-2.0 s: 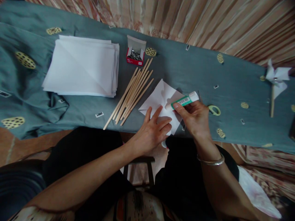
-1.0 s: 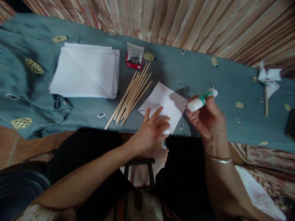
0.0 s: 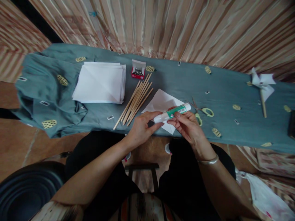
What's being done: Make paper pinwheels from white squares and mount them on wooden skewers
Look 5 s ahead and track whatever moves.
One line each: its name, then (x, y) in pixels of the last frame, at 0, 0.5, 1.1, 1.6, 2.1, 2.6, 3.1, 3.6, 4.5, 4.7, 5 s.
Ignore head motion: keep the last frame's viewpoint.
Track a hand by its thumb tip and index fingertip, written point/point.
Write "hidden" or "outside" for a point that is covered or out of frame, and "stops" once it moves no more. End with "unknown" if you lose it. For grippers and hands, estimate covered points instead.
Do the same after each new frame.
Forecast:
green and white glue stick: (176, 112) (167, 115) (122, 100) (124, 104) (120, 103) (127, 99) stops
white glue stick cap: (159, 119) (155, 119) (112, 107) (115, 112) (113, 111) (121, 107) stops
left hand: (163, 124)/(163, 115) (162, 123)/(164, 114) (119, 106)/(117, 102) (122, 111)/(118, 107) (118, 109)/(116, 108) (126, 107)/(121, 105) (158, 129)/(161, 123) (164, 127)/(164, 124) (162, 122)/(161, 123) (161, 121)/(162, 122) (161, 120)/(161, 122)
right hand: (174, 113)/(170, 111) (166, 117)/(163, 116) (182, 116)/(178, 112) (177, 124)/(176, 116) (175, 124)/(175, 116) (175, 124)/(174, 118) (177, 132)/(173, 122) (172, 134)/(171, 122) (171, 120)/(171, 118) (171, 120)/(171, 116) (171, 123)/(165, 114)

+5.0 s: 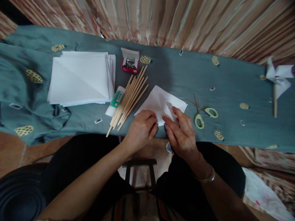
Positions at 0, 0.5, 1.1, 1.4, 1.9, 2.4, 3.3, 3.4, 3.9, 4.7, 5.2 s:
white paper square with diagonal cuts: (161, 106) (161, 106) (161, 106) (161, 106) (161, 106) (161, 106) (161, 105) (161, 106) (161, 105) (162, 108) (166, 112)
left hand: (157, 124)/(157, 125) (157, 123)/(157, 125) (156, 123)/(157, 125) (156, 123)/(157, 125) (156, 123)/(156, 125) (156, 123)/(157, 125) (157, 123)/(157, 125) (156, 123)/(157, 125) (156, 123)/(156, 124) (160, 127)/(160, 123) (154, 118)/(160, 117)
right hand: (168, 128)/(162, 118) (166, 126)/(161, 117) (166, 127)/(160, 118) (166, 126)/(160, 118) (165, 125)/(160, 114) (164, 122)/(159, 112) (169, 125)/(161, 115) (168, 125)/(160, 115) (166, 124)/(159, 113) (182, 109)/(181, 96) (188, 122)/(187, 114)

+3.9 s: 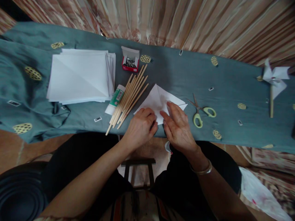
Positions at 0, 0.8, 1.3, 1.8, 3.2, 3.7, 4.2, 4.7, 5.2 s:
white paper square with diagonal cuts: (160, 104) (162, 108) (166, 111) (168, 113) (166, 109) stops
left hand: (155, 122)/(156, 123) (159, 125)/(160, 122) (154, 117)/(159, 116) (167, 137)/(168, 131) (163, 132)/(165, 129) stops
right hand: (165, 123)/(159, 112) (181, 108)/(180, 95) (187, 121)/(186, 113) (184, 132)/(187, 145) (169, 120)/(169, 121) (167, 119)/(169, 121) stops

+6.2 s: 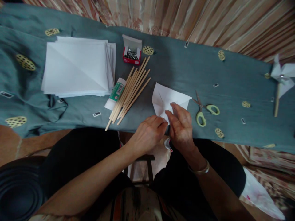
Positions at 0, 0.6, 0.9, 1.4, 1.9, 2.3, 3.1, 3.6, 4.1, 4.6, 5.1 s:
white paper square with diagonal cuts: (168, 105) (168, 107) (171, 110) (174, 118) (174, 119) (171, 115) (170, 109) stops
left hand: (164, 129)/(165, 128) (162, 129)/(164, 126) (161, 125)/(164, 120) (159, 116)/(168, 111) (171, 136)/(170, 134) (164, 131)/(163, 129) (163, 132)/(172, 125) (164, 131)/(167, 128) stops
right hand: (170, 120)/(163, 111) (180, 98)/(178, 87) (189, 102)/(189, 93) (191, 122)/(192, 115) (192, 132)/(184, 126) (178, 136)/(174, 126) (172, 123)/(172, 117) (172, 122)/(169, 120) (172, 123)/(167, 120) (172, 123)/(167, 119) (170, 122)/(165, 117)

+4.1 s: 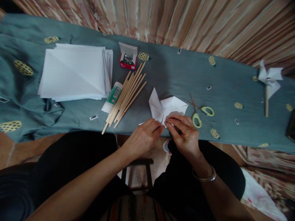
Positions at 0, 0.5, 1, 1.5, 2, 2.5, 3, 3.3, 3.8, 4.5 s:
white paper square with diagonal cuts: (165, 110) (165, 111) (164, 110) (164, 110) (163, 110) (163, 110) (163, 110) (165, 112) (163, 119) (163, 116)
left hand: (161, 133)/(164, 130) (161, 132)/(163, 130) (161, 132)/(163, 130) (160, 132)/(161, 130) (159, 133)/(159, 132) (158, 131)/(159, 130) (158, 132)/(159, 130) (159, 131)/(159, 129) (150, 119)/(155, 114) (158, 135)/(159, 133)
right hand: (168, 124)/(164, 122) (168, 125)/(163, 121) (167, 124)/(161, 119) (165, 124)/(160, 115) (167, 125)/(160, 116) (165, 125)/(160, 116) (175, 121)/(167, 111) (178, 105)/(178, 91) (182, 122)/(185, 110) (185, 124)/(186, 126)

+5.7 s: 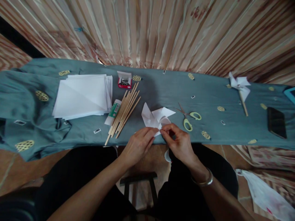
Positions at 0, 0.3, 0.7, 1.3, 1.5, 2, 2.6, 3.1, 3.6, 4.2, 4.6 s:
right hand: (162, 131)/(161, 132) (163, 132)/(157, 129) (162, 134)/(156, 128) (161, 134)/(155, 126) (162, 134)/(155, 123) (164, 132)/(156, 123) (162, 132)/(154, 123) (160, 132)/(153, 123) (163, 129)/(155, 124) (160, 130)/(153, 124) (165, 126)/(157, 122)

